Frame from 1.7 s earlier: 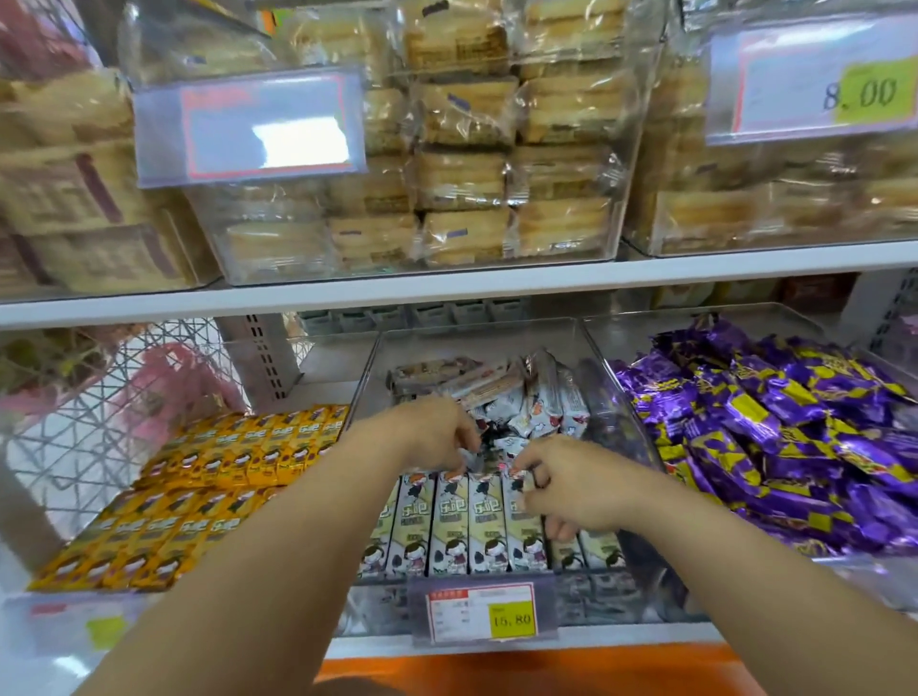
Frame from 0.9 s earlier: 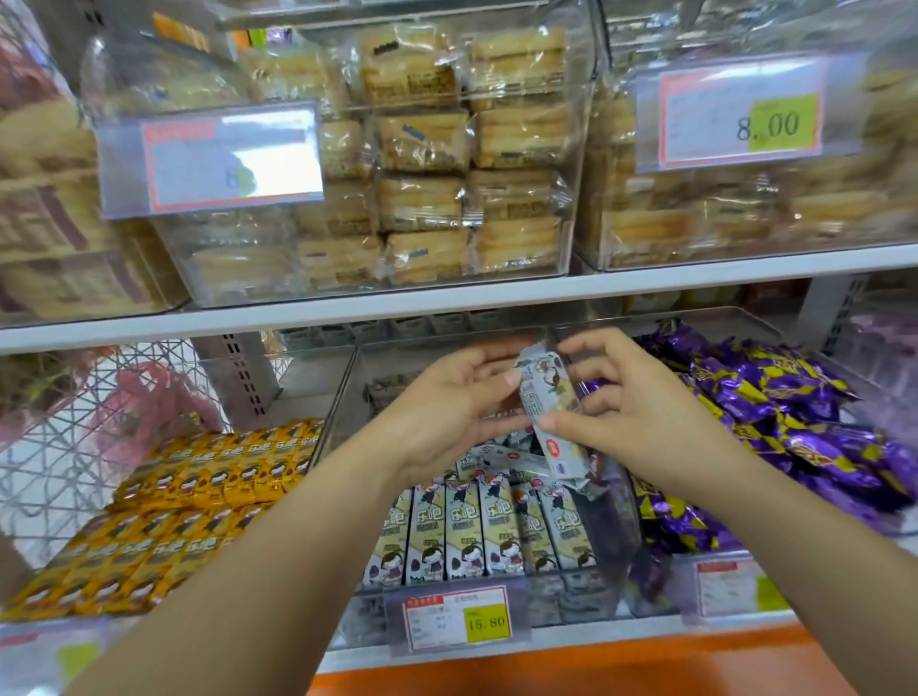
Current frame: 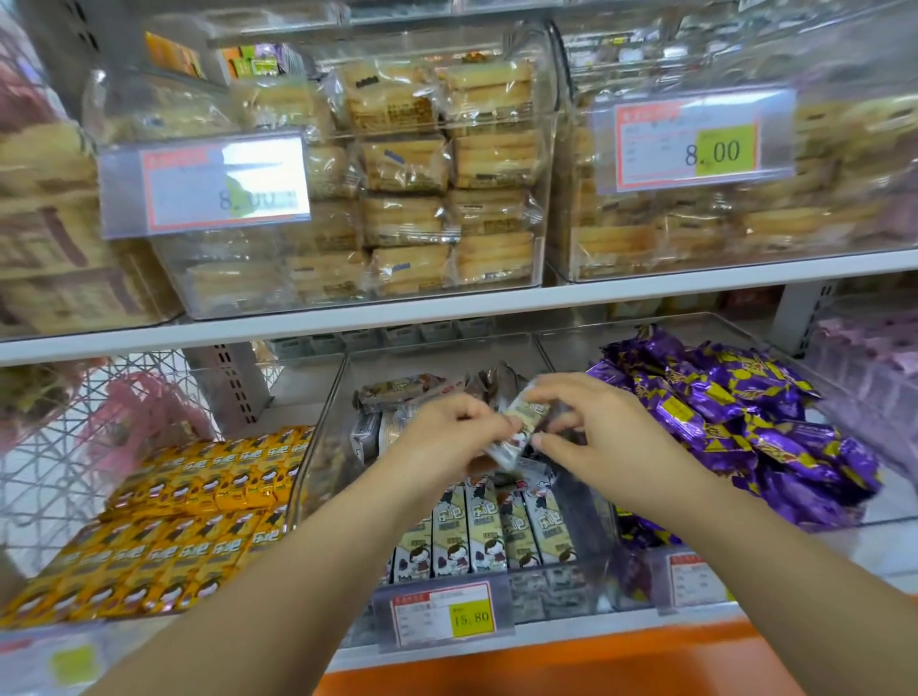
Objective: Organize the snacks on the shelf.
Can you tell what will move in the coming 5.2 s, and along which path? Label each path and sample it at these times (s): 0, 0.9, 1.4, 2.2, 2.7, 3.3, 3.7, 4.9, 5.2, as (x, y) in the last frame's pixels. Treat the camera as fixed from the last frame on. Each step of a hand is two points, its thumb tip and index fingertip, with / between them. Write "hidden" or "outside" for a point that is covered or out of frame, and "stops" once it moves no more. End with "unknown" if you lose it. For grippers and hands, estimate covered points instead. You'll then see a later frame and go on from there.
white and gold snack bar: (519, 426) (519, 520) stops
white and gold snack bar: (531, 471) (512, 460) (545, 457) (562, 519) stops
white snack bar: hidden hidden hidden hidden hidden hidden hidden (490, 415) (530, 479)
left hand: (523, 420)/(500, 429) (479, 453)/(487, 444) (533, 415)/(537, 397) (487, 439)/(505, 407) (307, 426)/(327, 406) (321, 412)/(339, 393) (320, 409)/(335, 392) (320, 402)/(336, 394) (321, 413)/(338, 400)
right hand: (528, 436)/(511, 394) (549, 431)/(527, 421) (571, 404)/(553, 396) (524, 439)/(507, 429) (388, 447)/(406, 404) (502, 381)/(493, 373) (391, 440)/(376, 400) (470, 435)/(462, 408) (471, 508)/(483, 460)

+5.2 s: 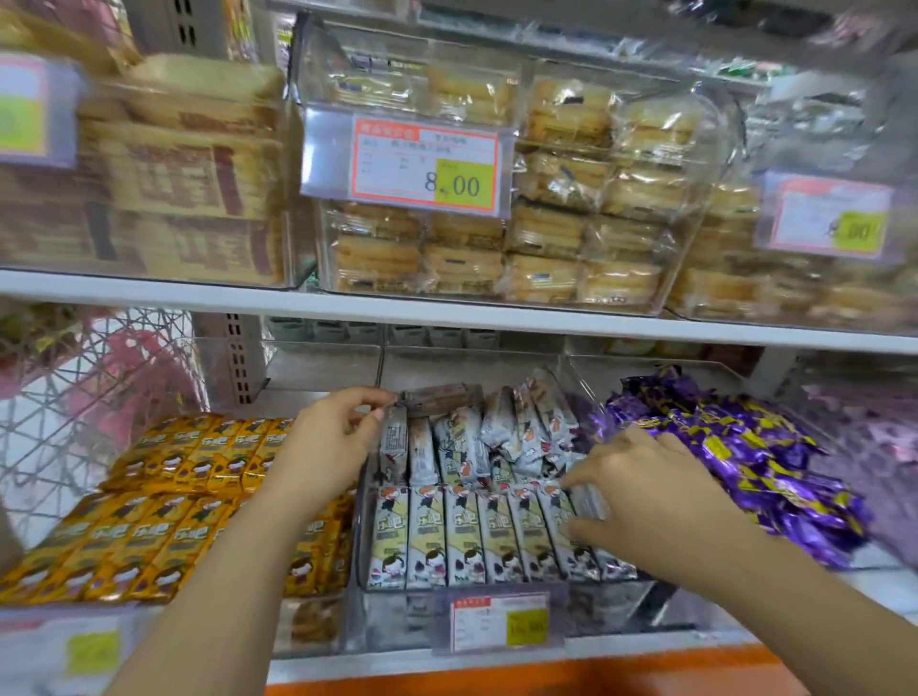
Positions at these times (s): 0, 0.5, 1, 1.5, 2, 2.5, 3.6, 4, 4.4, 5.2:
white snack bar: (588, 495) (610, 549) stops
white snack bar: hidden hidden (483, 425) (568, 537) (568, 537) (568, 537) (568, 537) (568, 537) (568, 537) hidden
white and gold snack bar: hidden hidden hidden hidden hidden (404, 454) (430, 396) (437, 422) (426, 412) (411, 405)
white and gold snack bar: hidden hidden hidden hidden hidden hidden (465, 429) (475, 440) (473, 434) (448, 404)
left hand: (380, 404)/(398, 393) (380, 402)/(396, 386) (373, 395)/(391, 385) (375, 404)/(399, 397) (378, 404)/(396, 387) (378, 403)/(397, 390) (435, 382)/(408, 333) (446, 401)/(433, 352) (426, 398)/(412, 339) (408, 378)/(389, 344)
right hand: (544, 518)/(545, 471) (377, 464)/(375, 417) (481, 439)/(475, 421) (486, 476)/(497, 457) (399, 467)/(386, 440) (404, 481)/(380, 443) (442, 453)/(432, 392) (465, 449)/(453, 406) (474, 392)/(479, 383) (446, 410)/(452, 383)

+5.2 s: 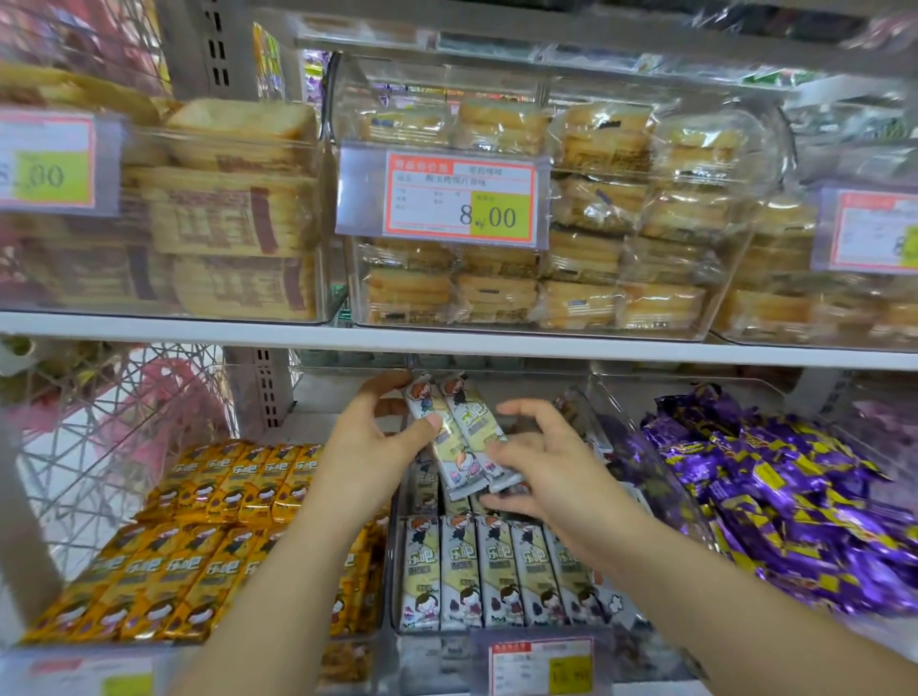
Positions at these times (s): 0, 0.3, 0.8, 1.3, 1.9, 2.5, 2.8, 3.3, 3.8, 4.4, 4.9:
white and gold snack bar: (445, 438) (450, 438) (443, 431) (461, 434) (426, 461) (419, 478) (419, 478) hidden hidden hidden hidden
white and gold snack bar: (480, 433) (489, 432) (499, 425) (495, 429) (470, 459) (450, 482) (450, 482) (450, 482) (450, 482) hidden hidden
white and gold snack bar: hidden hidden hidden hidden hidden (446, 437) (454, 412) (436, 466) (432, 483) stops
left hand: (439, 407)/(419, 372) (443, 411)/(417, 381) (425, 395)/(421, 384) (451, 406)/(440, 401) (384, 412)/(384, 401) (388, 415)/(395, 397) (391, 413)/(397, 396) (389, 418)/(394, 400) (396, 417)/(399, 401) (394, 415)/(400, 398) (420, 411)/(424, 392)
right hand: (479, 440)/(485, 412) (454, 480)/(476, 396) (482, 428)/(491, 406) (461, 465)/(472, 419) (421, 490)/(455, 478) (486, 432)/(467, 417) (476, 377)/(475, 384) (433, 413)/(456, 401) (480, 482)/(479, 443) (460, 456)/(473, 459) (534, 424)/(519, 422)

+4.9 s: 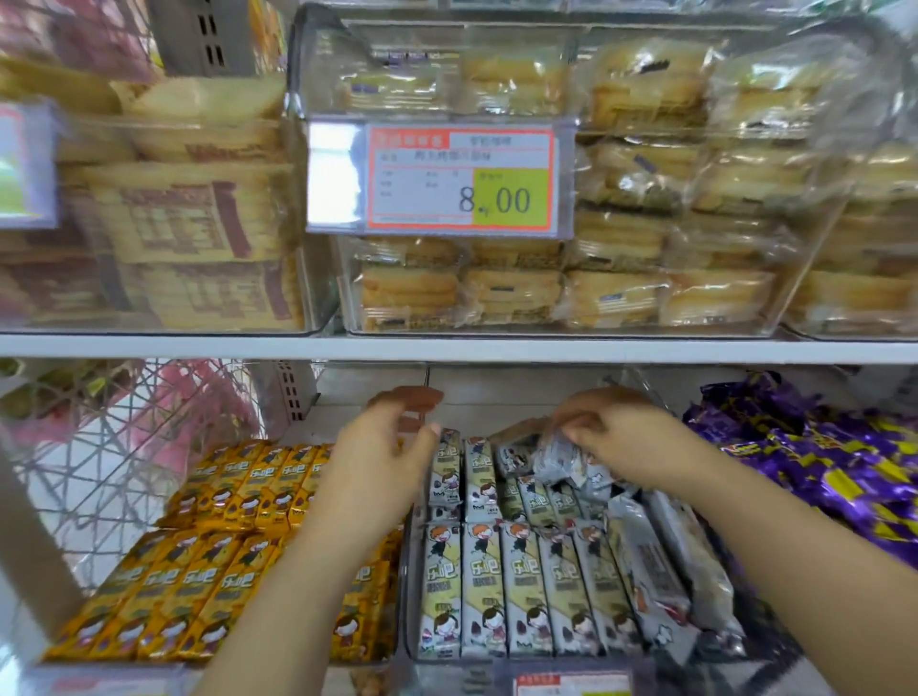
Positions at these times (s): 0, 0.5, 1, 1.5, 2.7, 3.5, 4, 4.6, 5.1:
white and gold snack bar: hidden (573, 447) (573, 447) (573, 447) (606, 467) (772, 417) (587, 488) (602, 476) (602, 476)
left hand: (438, 415)/(442, 393) (524, 445)/(525, 431) (533, 476)/(518, 471) (520, 475)/(519, 457) (581, 448)/(580, 428) (584, 402)/(572, 394) (533, 465)/(532, 463) (541, 448)/(520, 453) (514, 405)/(531, 415)
right hand: (565, 423)/(548, 420) (638, 450)/(607, 424) (633, 457)/(606, 431) (630, 460)/(603, 434) (625, 454)/(602, 423) (589, 454)/(620, 448) (635, 435)/(629, 414) (630, 434)/(622, 414) (628, 436)/(618, 414)

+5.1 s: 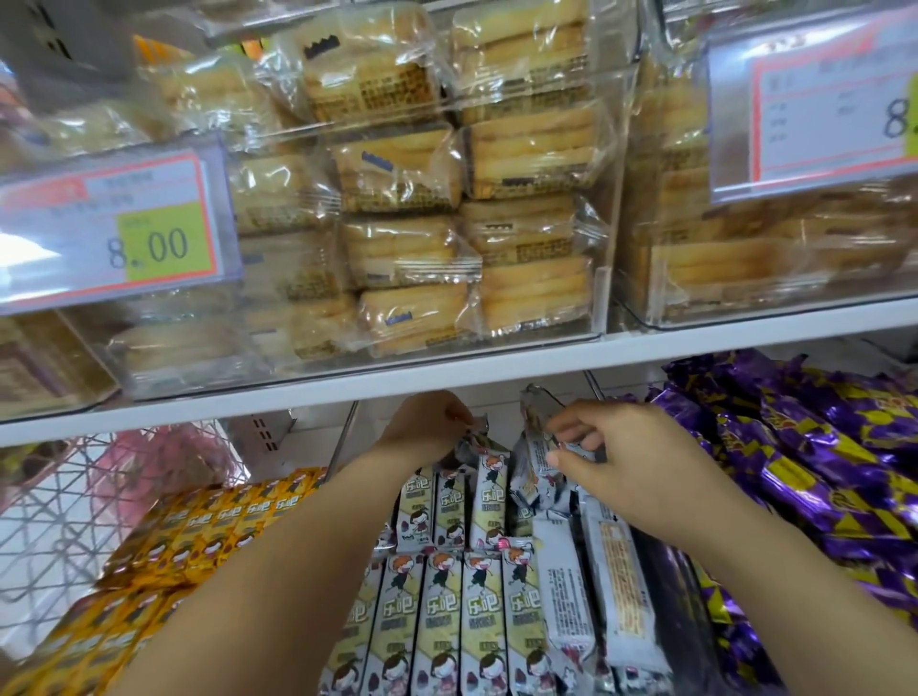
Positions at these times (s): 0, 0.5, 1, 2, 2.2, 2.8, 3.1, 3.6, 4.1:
white and gold snack bar: hidden hidden hidden hidden hidden (461, 398) (477, 458) (484, 455) (467, 498)
left hand: (453, 416)/(472, 424) (432, 476)/(426, 481) (476, 509)/(476, 449) (484, 453)/(484, 451) (472, 453)/(478, 455) (466, 402)/(465, 397) (460, 432)/(482, 400) (478, 421)/(485, 396) (469, 455)/(481, 435)
right hand: (541, 445)/(537, 419) (537, 452)/(535, 424) (541, 454)/(534, 426) (546, 448)/(534, 423) (547, 447)/(533, 423) (541, 452)/(529, 429) (514, 462)/(506, 406) (481, 461)/(483, 399) (527, 437)/(522, 408)

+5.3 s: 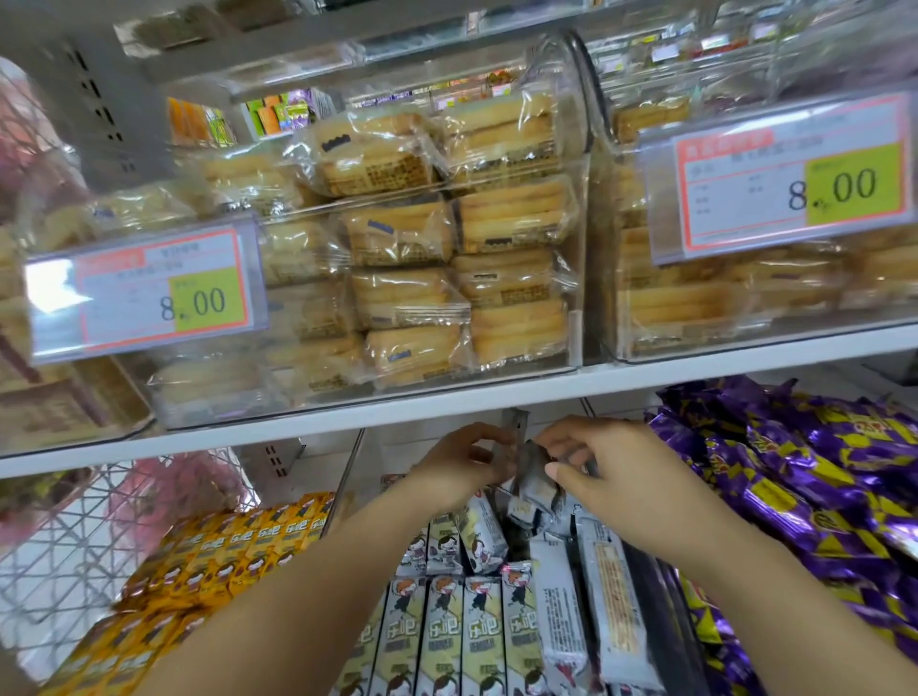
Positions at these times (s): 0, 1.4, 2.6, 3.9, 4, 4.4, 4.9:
white snack bar: (614, 603) (558, 615) (425, 630) stops
white snack bar: (559, 610) (352, 656) hidden (385, 629) stops
pair of white snack bars: hidden (492, 526) (527, 488) (509, 458) (502, 477) (528, 606) (533, 647)
left hand: (516, 463)/(517, 441) (358, 667)/(384, 614) (526, 515)/(550, 454) (505, 464)/(517, 425) (483, 476)/(504, 433) (505, 617)/(516, 563) (520, 510)/(522, 477)
right hand: (545, 457)/(532, 437) (541, 650)/(513, 590) (614, 482)/(589, 462) (576, 457)/(554, 430) (554, 483)/(534, 426) (532, 654)/(488, 518) (570, 495)/(556, 451)

